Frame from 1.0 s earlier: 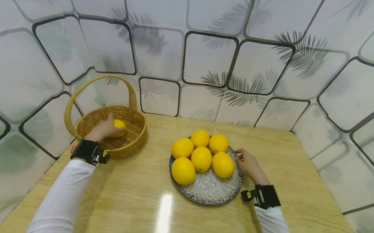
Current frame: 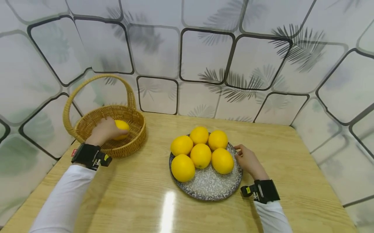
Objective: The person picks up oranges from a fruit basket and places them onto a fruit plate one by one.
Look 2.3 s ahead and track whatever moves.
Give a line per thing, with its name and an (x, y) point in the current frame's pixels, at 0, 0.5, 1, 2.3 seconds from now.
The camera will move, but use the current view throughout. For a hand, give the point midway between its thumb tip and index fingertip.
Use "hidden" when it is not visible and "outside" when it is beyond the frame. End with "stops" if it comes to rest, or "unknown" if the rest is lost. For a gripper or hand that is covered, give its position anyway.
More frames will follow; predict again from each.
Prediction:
orange: (121, 129) (138, 123) (166, 133) (208, 180)
left hand: (120, 126) (137, 120) (168, 131) (210, 180)

